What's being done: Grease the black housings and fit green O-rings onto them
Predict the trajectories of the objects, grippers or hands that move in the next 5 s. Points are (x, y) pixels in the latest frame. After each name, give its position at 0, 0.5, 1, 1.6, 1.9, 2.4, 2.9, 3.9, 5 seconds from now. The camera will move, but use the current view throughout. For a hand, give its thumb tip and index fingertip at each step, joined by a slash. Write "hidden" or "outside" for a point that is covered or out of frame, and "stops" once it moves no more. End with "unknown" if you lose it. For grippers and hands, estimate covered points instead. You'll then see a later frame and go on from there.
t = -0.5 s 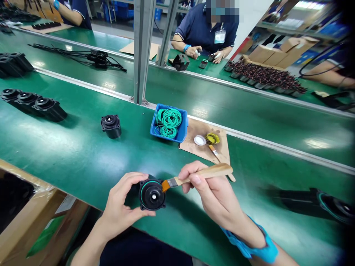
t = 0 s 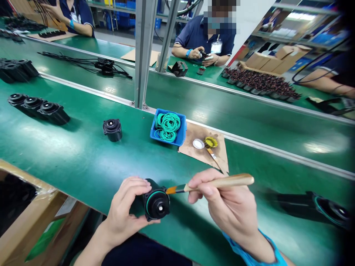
wooden-handled brush with orange bristles: (206, 185) (203, 192) (200, 229) (236, 205) (190, 178) (220, 181) (351, 192) (187, 163) (186, 199)
black round housing: (155, 202) (160, 205) (163, 205) (151, 197) (154, 202) (242, 214) (315, 202) (322, 204) (322, 204)
black round housing: (112, 129) (112, 129) (112, 129) (112, 129) (112, 129) (112, 129) (111, 128) (154, 184) (154, 185)
green rubber O-ring: hidden hidden hidden hidden hidden hidden hidden (159, 158) (155, 185)
left hand: (162, 219)/(152, 191) (166, 218)/(158, 196) (167, 208)/(162, 188) (155, 219)/(145, 178) (158, 224)/(148, 179) (163, 207)/(163, 168) (120, 129)/(107, 111) (150, 197)/(142, 166) (148, 193)/(150, 191)
right hand: (196, 182)/(190, 201) (191, 186)/(188, 207) (183, 226)/(180, 236) (228, 209)/(203, 199) (171, 220)/(178, 196) (199, 206)/(212, 189) (288, 179)/(302, 190) (171, 166)/(177, 177) (172, 203)/(171, 205)

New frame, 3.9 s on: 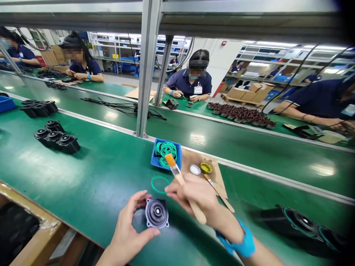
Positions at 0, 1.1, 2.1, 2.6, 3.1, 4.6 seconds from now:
wooden-handled brush with orange bristles: (185, 188) (187, 226) (206, 198) (201, 204) (189, 210) (197, 206)
black round housing: (157, 213) (158, 214) (157, 214) (157, 215) (157, 215) (159, 223)
green rubber O-ring: (161, 185) (158, 213) (158, 213) (157, 214) (157, 214) (161, 225)
left hand: (154, 228)/(146, 193) (152, 222)/(155, 219) (163, 231)/(150, 194) (163, 231)/(151, 204) (163, 233)/(152, 203) (156, 224)/(156, 212)
right hand: (171, 192)/(177, 203) (175, 230)/(175, 234) (210, 198)/(193, 205) (201, 197)/(190, 208) (184, 202)/(181, 216) (186, 200)/(187, 224)

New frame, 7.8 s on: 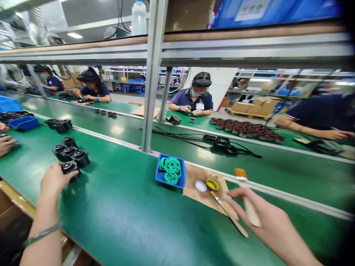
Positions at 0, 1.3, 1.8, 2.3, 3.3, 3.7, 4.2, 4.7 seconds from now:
wooden-handled brush with orange bristles: (247, 198) (185, 165) (185, 215) (193, 243) (200, 225) (194, 226) (203, 229) (216, 229)
black round housing: (70, 169) (165, 223) (164, 218) (170, 216) (170, 219) (171, 221) (178, 222) (180, 224)
green rubber O-ring: hidden hidden (163, 229) (166, 232) (160, 235) (161, 239) (166, 247) (170, 250)
left hand: (79, 168)/(67, 165) (164, 250)/(155, 216) (167, 251)/(160, 221) (153, 242)/(156, 230) (167, 252)/(155, 221) (168, 254)/(155, 223) (174, 262)/(163, 228) (164, 249)/(165, 233)
right hand: (226, 197)/(229, 198) (177, 172)/(178, 175) (167, 231)/(177, 225) (180, 250)/(177, 255) (193, 213)/(190, 233) (186, 215)/(185, 238) (196, 223)/(193, 244) (203, 226)/(199, 244)

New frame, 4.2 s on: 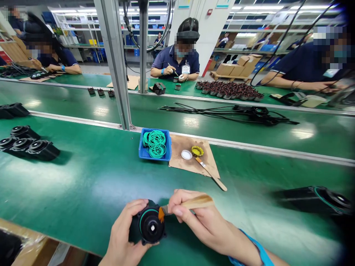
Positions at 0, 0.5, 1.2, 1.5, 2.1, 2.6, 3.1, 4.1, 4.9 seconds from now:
wooden-handled brush with orange bristles: (185, 206) (199, 207) (189, 225) (184, 245) (169, 250) (194, 222) (186, 251) (179, 251) (184, 216)
black round housing: (150, 224) (152, 226) (149, 221) (146, 220) (146, 217) (145, 216) (146, 217) (146, 219) (150, 225)
green rubber O-ring: (151, 225) (154, 227) (155, 225) (154, 220) (149, 216) (146, 216) (148, 217) (150, 218) (154, 226)
left hand: (159, 235)/(146, 207) (149, 226)/(148, 213) (140, 222)/(149, 214) (139, 221)/(148, 211) (143, 220)/(141, 205) (153, 230)/(139, 204) (155, 232)/(143, 203) (154, 229)/(143, 203) (143, 223)/(149, 211)
right hand: (177, 205)/(175, 222) (185, 210)/(181, 224) (169, 232)/(168, 228) (165, 264)/(162, 246) outside (192, 227)/(176, 231) (176, 264)/outside (171, 256)/(170, 265) (171, 216)/(170, 229)

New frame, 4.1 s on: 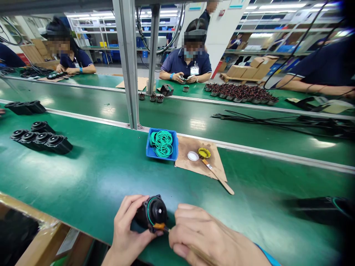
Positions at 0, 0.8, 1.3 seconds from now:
wooden-handled brush with orange bristles: (186, 242) (192, 211) (183, 245)
black round housing: (153, 213) (156, 219) (153, 215)
green rubber O-ring: (156, 213) (161, 220) (156, 214)
left hand: (160, 224)/(150, 198) (149, 217)/(156, 205) (157, 223)/(149, 201)
right hand: (178, 245)/(176, 256) (179, 208)/(177, 222) (176, 250)/(167, 253)

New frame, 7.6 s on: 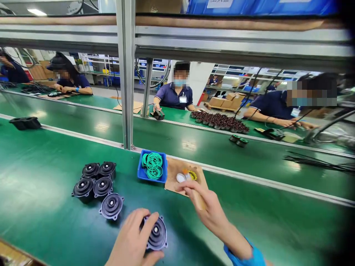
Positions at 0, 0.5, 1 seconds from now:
wooden-handled brush with orange bristles: (195, 192) (160, 162) (174, 168)
left hand: (158, 249)/(157, 216) (154, 257)/(144, 221) (154, 260)/(142, 222)
right hand: (186, 187)/(177, 187) (153, 168)/(156, 167) (163, 177)/(166, 180)

